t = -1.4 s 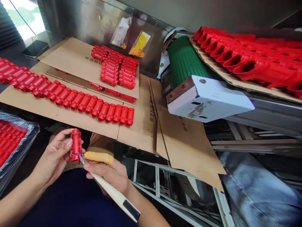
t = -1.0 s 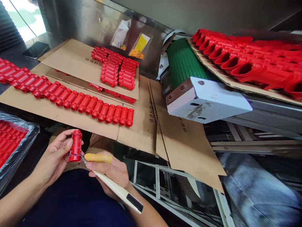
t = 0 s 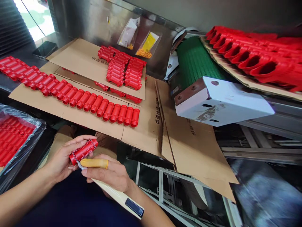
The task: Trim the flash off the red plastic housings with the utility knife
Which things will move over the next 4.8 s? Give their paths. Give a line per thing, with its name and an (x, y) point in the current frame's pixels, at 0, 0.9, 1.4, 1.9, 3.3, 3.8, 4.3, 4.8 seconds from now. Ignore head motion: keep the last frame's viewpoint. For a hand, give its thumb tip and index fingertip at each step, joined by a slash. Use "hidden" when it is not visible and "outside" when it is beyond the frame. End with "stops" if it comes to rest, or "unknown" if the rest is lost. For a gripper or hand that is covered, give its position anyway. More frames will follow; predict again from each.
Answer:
cream-handled utility knife: (115, 193) (122, 178) (116, 182) (117, 184) (130, 163) (121, 152) (124, 184) (123, 187)
red plastic housing: (84, 151) (87, 148) (86, 148) (86, 149) (87, 153) (84, 147) (77, 146) (78, 148)
left hand: (88, 141)/(93, 138) (87, 146)/(81, 139) (90, 152)/(83, 147) (91, 153)/(84, 148) (87, 148)/(83, 138) (80, 150)/(87, 138) (84, 148)/(77, 138) (84, 151)/(78, 141)
right hand: (87, 179)/(81, 175) (98, 161)/(97, 154) (96, 159)/(92, 154) (97, 160)/(93, 155) (112, 153)/(107, 149) (95, 148)/(97, 153) (98, 160)/(94, 153) (100, 160)/(97, 156)

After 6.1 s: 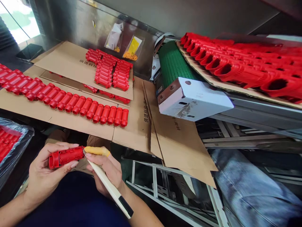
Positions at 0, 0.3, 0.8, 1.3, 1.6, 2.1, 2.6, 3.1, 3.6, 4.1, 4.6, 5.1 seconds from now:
cream-handled utility knife: (110, 187) (114, 183) (115, 153) (106, 159) (147, 131) (141, 130) (167, 152) (113, 148) (120, 156) (115, 161) (117, 183) (112, 184)
red plastic housing: (67, 156) (68, 151) (78, 159) (88, 154) (138, 122) (132, 119) stops
red plastic housing: (92, 58) (92, 58) (92, 58) (92, 58) (92, 58) (94, 54) (83, 79) (78, 154) (83, 153) (79, 152) (74, 144) (73, 145)
left hand: (75, 161)/(68, 152) (74, 154)/(71, 146) (79, 162)/(75, 151) (79, 143)/(80, 143) (72, 132)/(74, 134) (94, 57)/(91, 58) (85, 84)/(85, 81) (72, 152)/(76, 150) (73, 145)/(69, 158) (77, 149)/(71, 147) (77, 141)/(74, 134) (72, 140)/(73, 131)
right hand: (90, 164)/(85, 156) (98, 156)/(93, 151) (97, 149)/(88, 151) (91, 161)/(90, 152) (137, 130)/(138, 127) (142, 131)/(138, 126) (153, 136)/(136, 140) (87, 153)/(88, 155) (95, 155)/(95, 158) (91, 157)/(90, 160) (92, 163)/(89, 152) (89, 169)/(84, 160)

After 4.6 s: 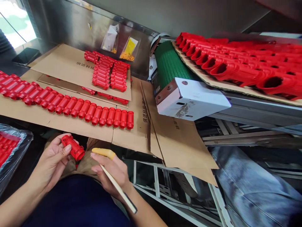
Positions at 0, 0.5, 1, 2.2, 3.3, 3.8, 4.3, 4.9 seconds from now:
cream-handled utility knife: (117, 187) (112, 187) (106, 196) (113, 180) (111, 188) (116, 175) (119, 174) (105, 185)
red plastic housing: (73, 148) (72, 148) (74, 156) (69, 148) (68, 150) (73, 151) (73, 151) (74, 154)
left hand: (76, 144)/(73, 137) (71, 144)/(72, 134) (77, 146)/(86, 142) (69, 145)/(63, 139) (69, 151)/(60, 145) (73, 148)/(67, 140) (72, 152)/(67, 146) (77, 156)/(73, 152)
right hand: (91, 167)/(88, 156) (89, 173)/(83, 165) (80, 186)/(70, 177) (88, 169)/(84, 164) (90, 169)/(87, 163) (91, 164)/(87, 160) (94, 172)/(90, 168) (83, 165)/(79, 157)

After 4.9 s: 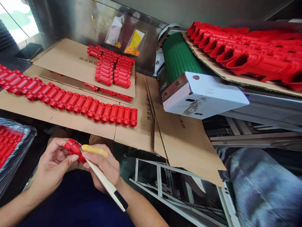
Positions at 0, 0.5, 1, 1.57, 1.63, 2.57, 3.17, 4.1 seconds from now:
cream-handled utility knife: (106, 183) (113, 179) (115, 151) (114, 185) (114, 186) (112, 188) (110, 189) (137, 164)
red plastic housing: (76, 151) (78, 152) (74, 154) (66, 151) (66, 151) (70, 148) (68, 156) (72, 150)
left hand: (79, 152)/(75, 149) (79, 153)/(73, 146) (72, 164)/(83, 145) (76, 153)/(72, 147) (76, 153)/(72, 147) (77, 149)/(76, 146) (79, 158)/(71, 151) (75, 152)/(73, 144)
right hand: (85, 162)/(80, 154) (89, 162)/(86, 154) (88, 151)/(90, 157) (89, 167)/(84, 157) (89, 167)/(84, 157) unknown

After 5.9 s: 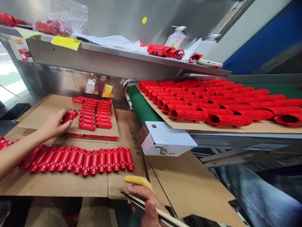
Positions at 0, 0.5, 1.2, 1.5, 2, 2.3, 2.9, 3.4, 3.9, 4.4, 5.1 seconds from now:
cream-handled utility knife: (158, 213) outside outside outside outside outside outside outside outside outside outside
red plastic housing: (69, 117) outside outside outside outside outside outside outside outside outside outside
left hand: (71, 122)/(71, 117) outside outside (52, 223)/outside outside outside/(63, 219) outside (46, 212)/(57, 214) (42, 218)/(44, 210) outside/(43, 207) outside/(66, 210)
right hand: (146, 197)/(126, 189) outside outside outside outside outside outside outside outside outside outside

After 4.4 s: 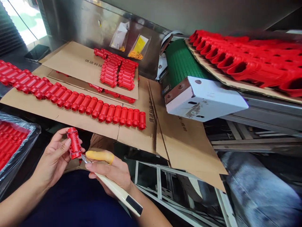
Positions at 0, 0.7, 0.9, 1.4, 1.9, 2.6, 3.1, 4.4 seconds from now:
cream-handled utility knife: (116, 189) (110, 192) (110, 192) (109, 198) (115, 186) (116, 185) (117, 185) (111, 182)
red plastic housing: (74, 143) (77, 151) (78, 152) (79, 152) (73, 143) (74, 145) (73, 146) (80, 150)
left hand: (74, 139)/(72, 130) (80, 141)/(88, 137) (81, 141)/(89, 137) (82, 143)/(89, 139) (73, 143)/(65, 135) (76, 147)/(68, 139) (75, 148)/(65, 140) (83, 152)/(79, 148)
right hand: (90, 173)/(84, 164) (81, 180)/(75, 175) (81, 180)/(77, 175) (80, 178)/(73, 169) (93, 165)/(89, 156) (93, 166)/(90, 157) (95, 165)/(92, 158) (89, 161)/(86, 154)

